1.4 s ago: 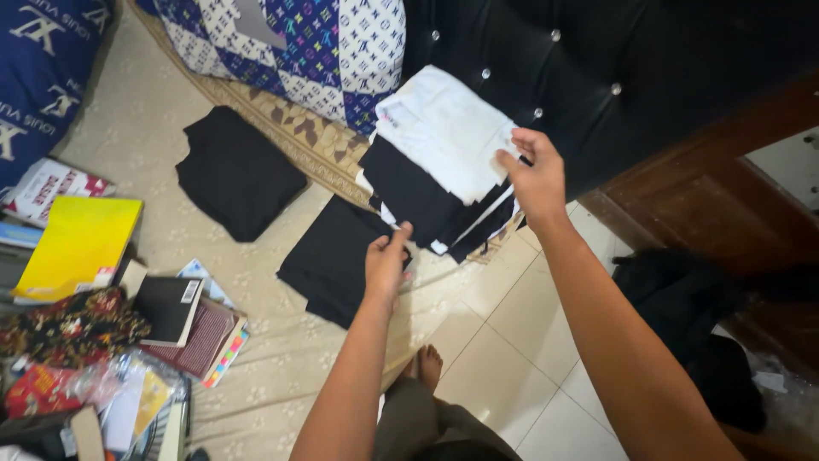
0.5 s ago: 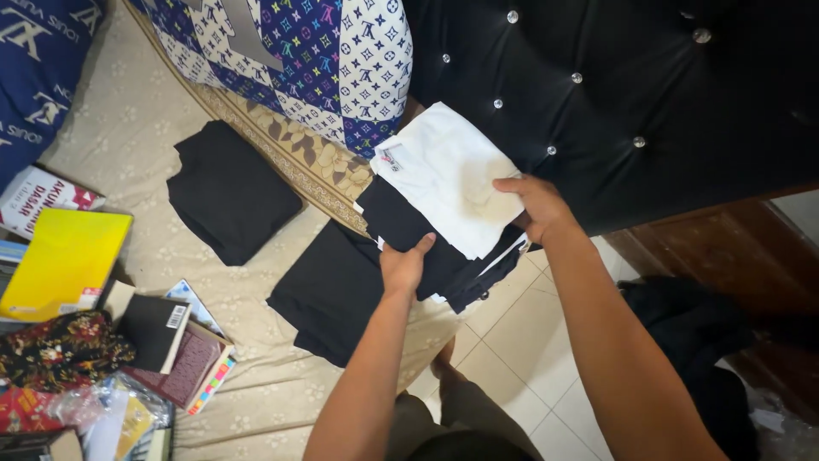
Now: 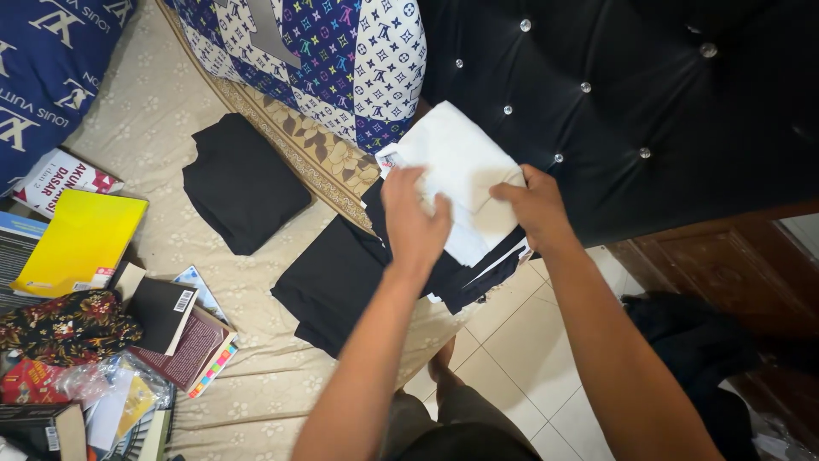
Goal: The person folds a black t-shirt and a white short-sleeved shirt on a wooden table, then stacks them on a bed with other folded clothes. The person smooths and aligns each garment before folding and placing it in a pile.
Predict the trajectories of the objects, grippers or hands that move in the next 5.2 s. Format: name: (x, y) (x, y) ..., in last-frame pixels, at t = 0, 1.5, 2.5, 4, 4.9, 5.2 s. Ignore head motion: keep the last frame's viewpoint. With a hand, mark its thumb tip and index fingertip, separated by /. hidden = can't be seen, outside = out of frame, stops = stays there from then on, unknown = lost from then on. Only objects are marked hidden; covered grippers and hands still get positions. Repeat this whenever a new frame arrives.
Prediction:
folded white shirt: (458, 177) (438, 202) (312, 416) (274, 417) stops
folded black t-shirt: (442, 266) (442, 266) (442, 266) (433, 214) (442, 208) (443, 210)
left hand: (439, 198)/(421, 171) (370, 231)/(372, 235) (249, 421)/(278, 381) (425, 256)/(412, 252) (438, 270)/(436, 246) (416, 239)/(414, 213)
right hand: (491, 191)/(495, 179) (460, 185)/(446, 149) (347, 385)/(345, 357) (501, 177)/(526, 172) (511, 171)/(520, 140) (506, 165)/(501, 150)

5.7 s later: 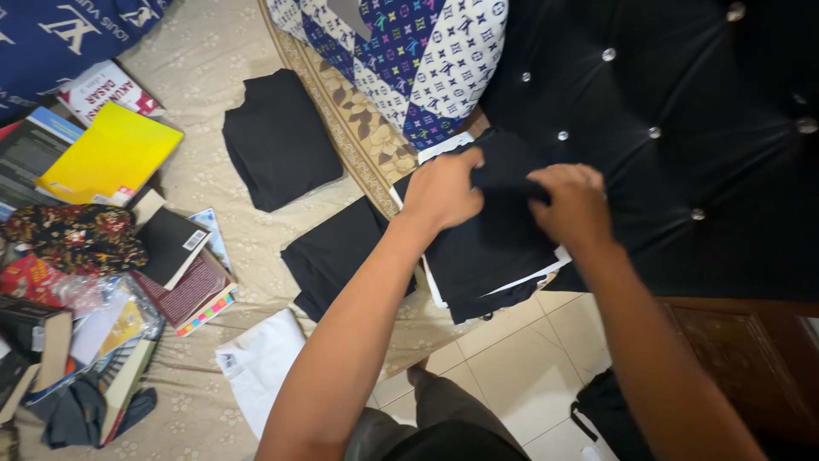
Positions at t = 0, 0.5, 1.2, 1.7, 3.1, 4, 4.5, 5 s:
folded black t-shirt: (493, 215) (503, 75) (266, 322) (283, 357) (263, 382) stops
folded black garment: hidden (480, 219) (480, 219) (480, 219) (478, 222) (501, 238) (482, 283) (279, 428)
left hand: (467, 192)/(477, 161) (418, 60)/(417, 28) (147, 365)/(136, 345) (239, 454)/(225, 430) (431, 193)/(413, 194) (462, 244)/(453, 205) (444, 297)/(444, 278) (282, 417)/(294, 408)
right hand: (532, 201)/(530, 176) (559, 79)/(553, 48) (284, 316)/(274, 291) (336, 395)/(317, 377) (502, 178)/(535, 158) (530, 203)/(507, 189) (532, 258)/(515, 236) (312, 394)/(314, 378)

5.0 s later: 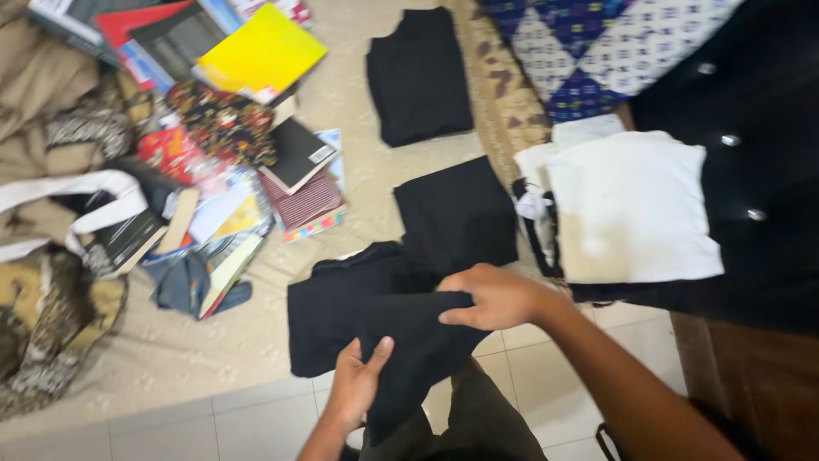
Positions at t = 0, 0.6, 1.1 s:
folded black garment: (403, 343) (362, 303) (366, 305)
left hand: (389, 337)/(393, 335) (374, 311)/(357, 281) (342, 321)/(299, 314)
right hand: (446, 320)/(443, 306) (375, 324)/(366, 293) (401, 318)/(435, 281)

